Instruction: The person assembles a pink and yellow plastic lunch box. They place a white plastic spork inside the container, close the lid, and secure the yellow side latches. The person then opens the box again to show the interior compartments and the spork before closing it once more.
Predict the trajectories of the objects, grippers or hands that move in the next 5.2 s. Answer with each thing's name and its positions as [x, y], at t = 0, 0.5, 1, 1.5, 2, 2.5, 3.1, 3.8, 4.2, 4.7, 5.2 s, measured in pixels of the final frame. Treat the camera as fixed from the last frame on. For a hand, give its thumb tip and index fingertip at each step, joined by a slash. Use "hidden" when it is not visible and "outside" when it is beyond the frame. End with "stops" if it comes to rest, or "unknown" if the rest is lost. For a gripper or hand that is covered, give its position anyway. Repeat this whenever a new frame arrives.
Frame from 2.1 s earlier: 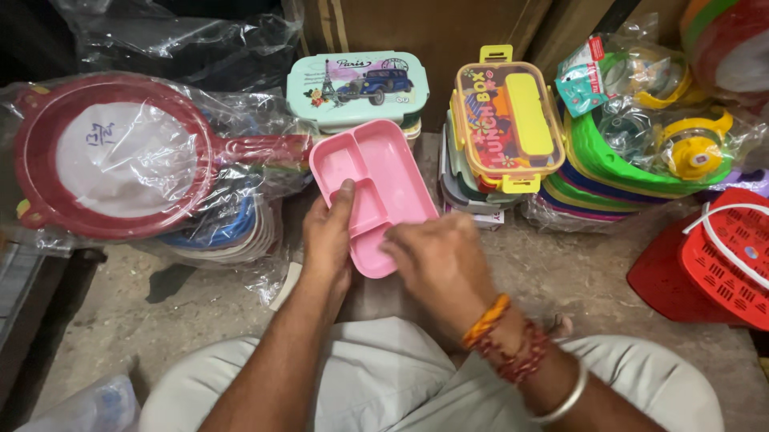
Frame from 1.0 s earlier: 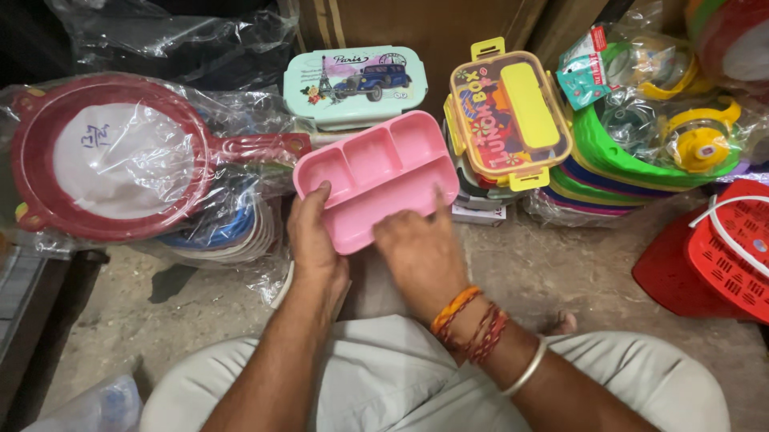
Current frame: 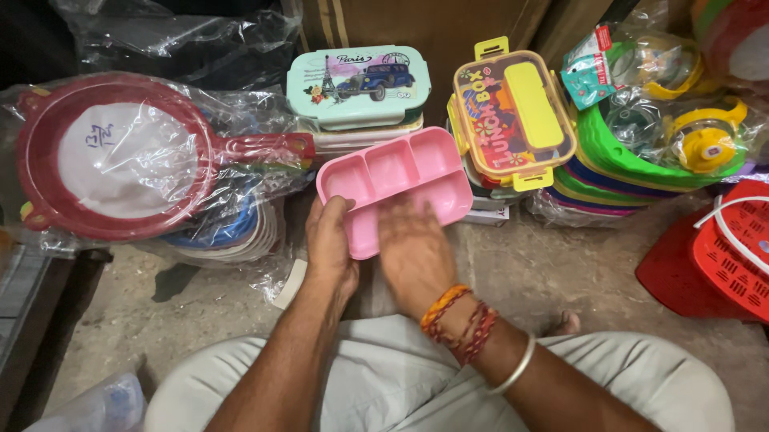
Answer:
pink compartment lunch box base: [394, 191] [395, 194] [396, 208] [389, 183] [365, 195] [396, 219] [400, 179] [396, 208] [398, 231] [397, 222] [399, 193]
left hand: [345, 204]/[349, 186] [343, 207]/[349, 194] [343, 205]/[348, 189] [308, 171]/[323, 155] [327, 175]/[329, 173] [383, 191]/[376, 175] [366, 196]/[354, 171] [347, 216]/[356, 189] [351, 222]/[365, 196] [370, 235]/[383, 188] [347, 176]/[363, 173]
right hand: [386, 242]/[385, 213] [372, 276]/[358, 259] [378, 272]/[367, 260] [411, 257]/[405, 253] [382, 286]/[370, 262] [377, 295]/[368, 281] [367, 266]/[359, 244] [375, 304]/[363, 251] [380, 303]/[387, 249] [433, 155]/[420, 157] [385, 195]/[383, 170]

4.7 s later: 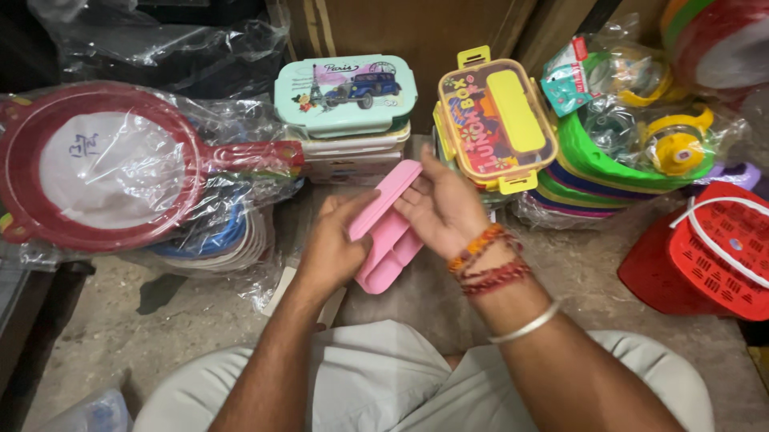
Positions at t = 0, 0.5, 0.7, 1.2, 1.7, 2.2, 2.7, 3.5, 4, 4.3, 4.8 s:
pink compartment lunch box base: [388, 226] [390, 197] [393, 185] [373, 193] [376, 200] [381, 195] [373, 208] [379, 194] [364, 207] stops
left hand: [361, 238]/[374, 192] [339, 180]/[355, 177] [338, 175]/[350, 174] [317, 177]/[324, 177] [316, 183]/[330, 187] [319, 180]/[333, 176] [315, 187]/[318, 188] [312, 173]/[338, 168] [335, 186]/[335, 168] [334, 190]/[336, 174] [336, 200]/[321, 173]
right hand: [424, 160]/[410, 162] [376, 199]/[374, 174] [375, 246]/[351, 219] [407, 233]/[405, 217] [399, 247]/[409, 208] [348, 275]/[336, 256] [417, 250]/[416, 245] [404, 203]/[407, 208] [414, 221]/[390, 194] [412, 245]/[396, 229] [390, 246]/[377, 218]

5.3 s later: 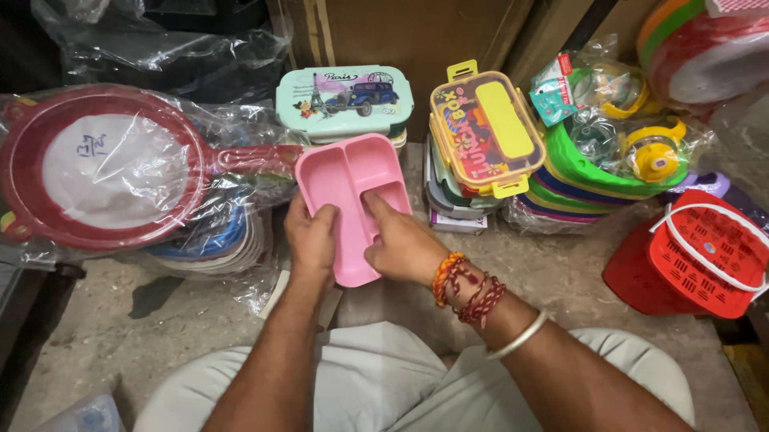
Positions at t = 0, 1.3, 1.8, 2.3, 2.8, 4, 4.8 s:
pink compartment lunch box base: [356, 208] [363, 216] [348, 208] [359, 213] [376, 215] [380, 198] [376, 199]
left hand: [332, 209]/[323, 183] [336, 211]/[322, 186] [318, 209]/[301, 181] [332, 204]/[322, 176] [330, 180]/[352, 175] [333, 200]/[333, 185] [326, 201]/[326, 188]
right hand: [379, 248]/[371, 202] [395, 205]/[390, 198] [362, 250]/[353, 207] [401, 240]/[389, 222] [421, 258]/[401, 243] [349, 280]/[338, 222] [374, 277]/[363, 258]

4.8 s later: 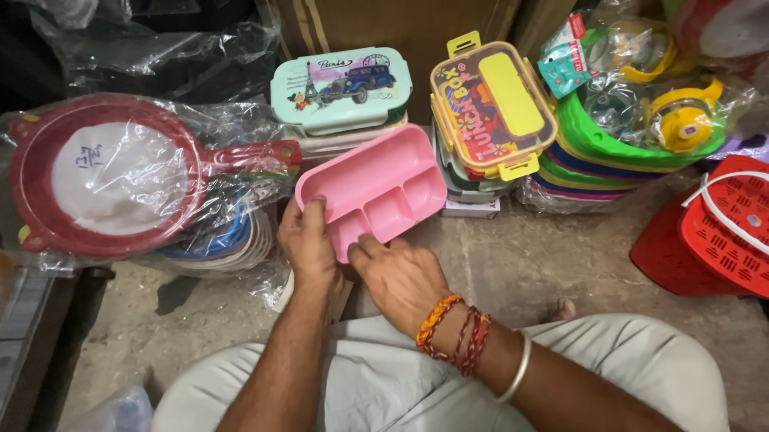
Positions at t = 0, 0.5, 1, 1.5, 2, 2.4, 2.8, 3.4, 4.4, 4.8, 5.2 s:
pink compartment lunch box base: [371, 192] [372, 196] [371, 196] [375, 199] [381, 198] [371, 188] [383, 198] [371, 188] [362, 178] [352, 179] [360, 180]
left hand: [319, 199]/[318, 184] [317, 199]/[318, 183] [317, 199]/[320, 185] [320, 202]/[325, 190] [325, 201]/[325, 185] [317, 194]/[319, 187] [331, 191]/[334, 185] [298, 180]/[317, 175] [371, 217]/[384, 209] [367, 219]/[366, 201] [367, 219]/[365, 198]
right hand: [370, 275]/[360, 255] [356, 276]/[339, 251] [392, 265]/[372, 229] [387, 256]/[376, 224] [389, 247]/[378, 201] [368, 277]/[359, 221] [363, 293]/[344, 257] [430, 232]/[428, 227] [404, 219]/[422, 169] [389, 252]/[395, 190] [431, 235]/[422, 199]

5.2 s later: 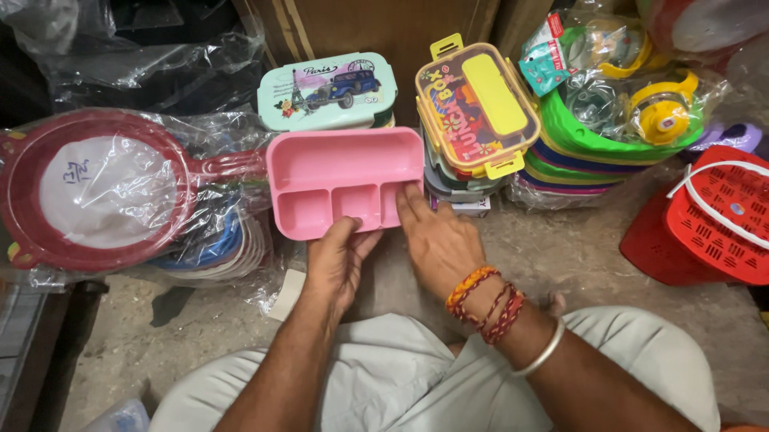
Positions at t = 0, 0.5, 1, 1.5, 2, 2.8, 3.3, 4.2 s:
pink compartment lunch box base: [346, 182] [327, 188] [336, 188] [338, 186] [362, 196] [360, 209] [364, 221] [373, 225]
left hand: [355, 221]/[352, 200] [345, 217]/[346, 208] [349, 223]/[342, 208] [351, 217]/[347, 205] [355, 228]/[353, 206] [344, 227]/[341, 213] [332, 219]/[319, 195] [326, 217]/[332, 178]
right hand: [418, 234]/[407, 198] [383, 241]/[375, 207] [371, 253]/[374, 191] [385, 256]/[379, 214] [375, 225]/[372, 180] [386, 224]/[392, 215] [406, 236]/[412, 214] [409, 190]/[403, 156]

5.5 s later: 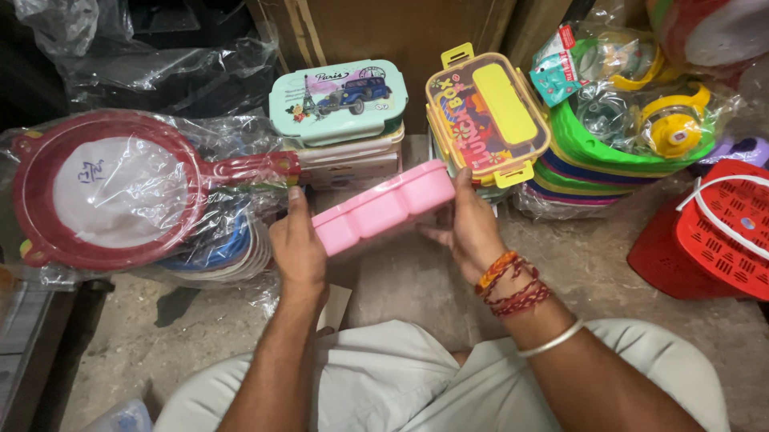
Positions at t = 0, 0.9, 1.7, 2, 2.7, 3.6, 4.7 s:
pink compartment lunch box base: [382, 208] [376, 204] [379, 205] [370, 199] [378, 209] [382, 200] [365, 213]
left hand: [293, 194]/[313, 236] [304, 193]/[318, 236] [313, 196]/[327, 236] [300, 194]/[317, 234] [318, 207]/[324, 239] [310, 194]/[322, 217] [323, 200]/[331, 230]
right hand: [467, 172]/[433, 181] [370, 262]/[352, 217] [358, 259]/[357, 214] [365, 249]/[371, 224] [383, 223]/[408, 166] [409, 213]/[427, 149] [371, 241]/[358, 201]

